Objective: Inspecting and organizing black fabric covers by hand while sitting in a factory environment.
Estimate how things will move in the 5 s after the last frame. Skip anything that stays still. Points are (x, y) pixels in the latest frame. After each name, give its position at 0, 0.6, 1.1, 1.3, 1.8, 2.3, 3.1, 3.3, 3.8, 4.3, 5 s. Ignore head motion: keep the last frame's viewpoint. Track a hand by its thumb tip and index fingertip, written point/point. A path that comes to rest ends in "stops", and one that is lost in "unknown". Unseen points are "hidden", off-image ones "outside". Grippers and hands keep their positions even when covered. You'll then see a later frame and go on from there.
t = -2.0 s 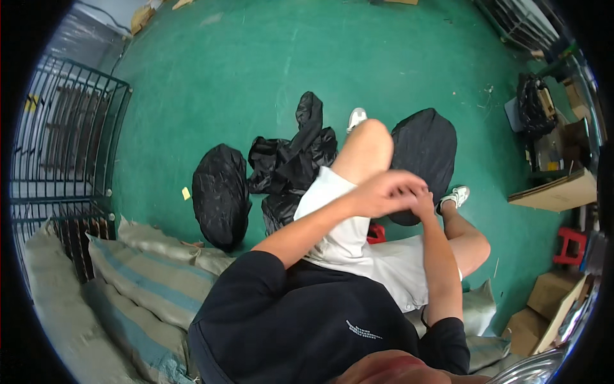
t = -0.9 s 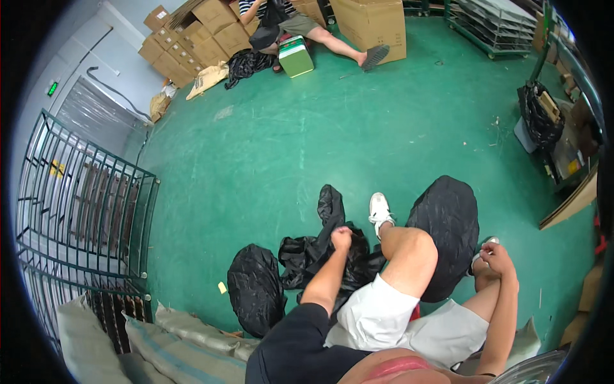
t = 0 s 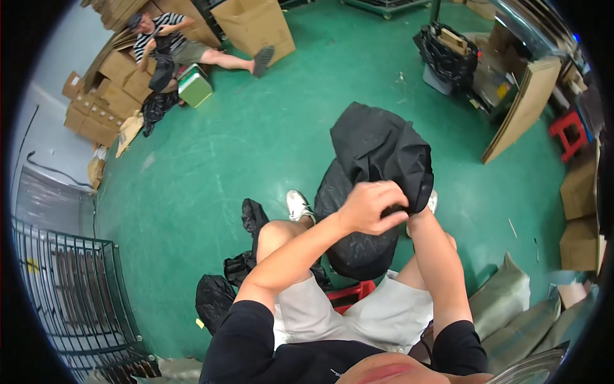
black fabric cover: (384, 154) (410, 151) (362, 144) (345, 138) (360, 175) (372, 163) (367, 181) (375, 172) (364, 161) (377, 161) (379, 169)
left hand: (404, 213)/(404, 203) (373, 169)/(390, 196) (294, 120)/(312, 108) (306, 130)/(317, 116) (350, 148)/(348, 138) (340, 135)/(339, 130) (321, 135)/(329, 133) (315, 129)/(331, 129) (299, 125)/(321, 122) (307, 124)/(327, 121) (348, 146)/(354, 147)
right hand: (406, 162)/(388, 145) (440, 146)/(405, 137) (449, 147)/(418, 151) (387, 174)/(390, 158) (379, 173)/(379, 141) (396, 152)/(395, 142) (417, 149)/(403, 150) (434, 161)/(415, 135) (443, 153)/(401, 146) (431, 141)/(411, 138) (414, 145)/(404, 147)

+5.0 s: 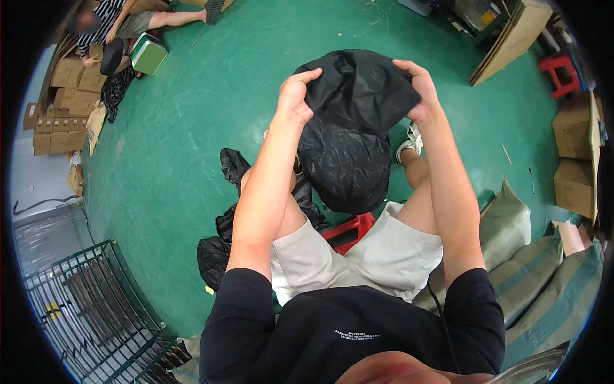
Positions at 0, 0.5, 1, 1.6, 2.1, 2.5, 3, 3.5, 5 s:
black fabric cover: (359, 91) (328, 39) (343, 117) (344, 136) (343, 135) (342, 135) (342, 135) (341, 138) (334, 152)
left hand: (318, 70)/(326, 70) (290, 41)/(287, 27) (314, 126)/(308, 135) (323, 155)/(314, 160) (314, 151)/(297, 143) (331, 104)/(311, 88) (327, 119)/(302, 107) (340, 175)/(305, 170) (335, 186)/(331, 171)
right hand: (398, 62)/(386, 64) (382, 38)/(375, 32) (371, 125)/(379, 130) (381, 151)/(388, 156) (385, 156)/(396, 150) (343, 94)/(350, 76) (353, 105)/(371, 98) (357, 159)/(388, 143) (373, 179)/(367, 162)

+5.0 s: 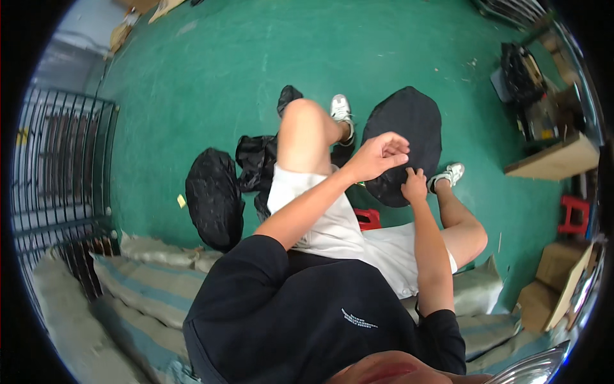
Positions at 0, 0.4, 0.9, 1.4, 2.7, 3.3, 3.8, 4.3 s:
black fabric cover: (342, 156) (342, 156) (340, 168) (315, 163) (463, 94) (454, 100) stops
left hand: (405, 158)/(406, 147) (284, 145)/(275, 144) (342, 184)/(333, 181) (327, 180)/(325, 177) (456, 88)/(448, 84) (445, 79)/(443, 76) (454, 85)/(441, 73) (441, 91)/(442, 70)
right hand: (404, 186)/(408, 170) (434, 183)/(435, 169) (472, 193)/(472, 188) (455, 177)/(453, 171) (462, 103)/(473, 95) (473, 97)/(471, 88) (471, 99)/(461, 92) (476, 101)/(463, 89)

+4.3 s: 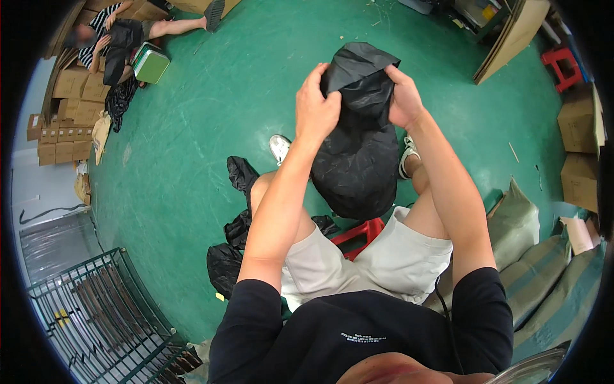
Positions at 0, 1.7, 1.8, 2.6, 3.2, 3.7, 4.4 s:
black fabric cover: (361, 84) (360, 107) (362, 105) (339, 125) (353, 104) (366, 107) (344, 66)
left hand: (335, 90)/(321, 65) (288, 73)/(323, 74) (290, 74)/(324, 76) (289, 84)/(311, 75) (269, 72)/(293, 63) (262, 66)/(300, 58) (263, 67)/(300, 54)
right hand: (383, 65)/(360, 63) (414, 59)/(394, 68) (416, 59)/(396, 68) (377, 102)/(371, 102) (438, 97)/(392, 60) (426, 63)/(393, 50) (417, 67)/(408, 45)

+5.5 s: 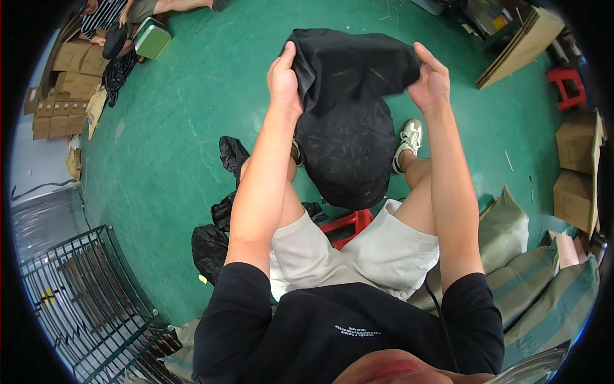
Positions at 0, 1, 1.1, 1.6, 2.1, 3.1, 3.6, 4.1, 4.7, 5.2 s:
black fabric cover: (350, 65) (343, 85) (346, 79) (353, 47) (336, 85) (349, 131) (340, 126) (343, 130) (343, 129) (338, 130)
left hand: (291, 45)/(310, 44) (287, 50)/(295, 55) (283, 43)/(294, 43) (306, 24)/(297, 6) (310, 87)/(312, 91) (313, 136)/(316, 147) (298, 118)/(295, 120) (301, 131)/(293, 133) (335, 109)/(314, 92) (334, 126)/(312, 109)
right hand: (421, 47)/(410, 39) (404, 57)/(404, 44) (404, 56)/(405, 47) (415, 28)/(420, 13) (377, 81)/(373, 78) (387, 147)/(393, 142) (388, 123)/(395, 122) (391, 137)/(396, 134) (352, 101)/(359, 84) (363, 115)/(379, 97)

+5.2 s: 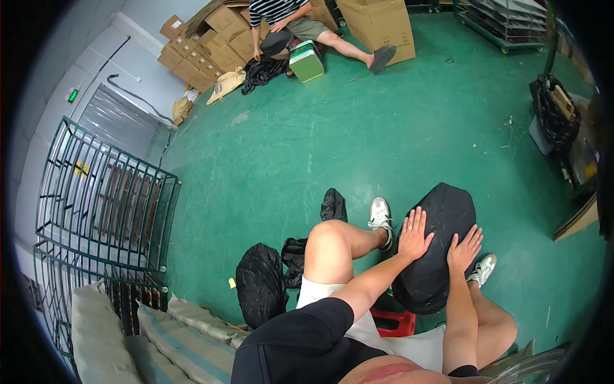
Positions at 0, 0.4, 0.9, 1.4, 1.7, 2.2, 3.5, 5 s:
black fabric cover: hidden hidden hidden hidden hidden (310, 289) (323, 277) (458, 255)
left hand: (432, 233)/(423, 211) (421, 252)/(392, 238) (421, 252)/(402, 255) (415, 263)/(390, 258) (417, 281)/(398, 268) (305, 254)/(309, 253) (325, 275)/(324, 268) (439, 340)/(445, 338)
right hand: (458, 234)/(476, 225) (455, 253)/(475, 263) (457, 257)/(458, 273) (451, 262)/(472, 252) (441, 278)/(441, 266) (438, 291)/(439, 275) (449, 293)/(455, 278) (497, 228)/(488, 217)

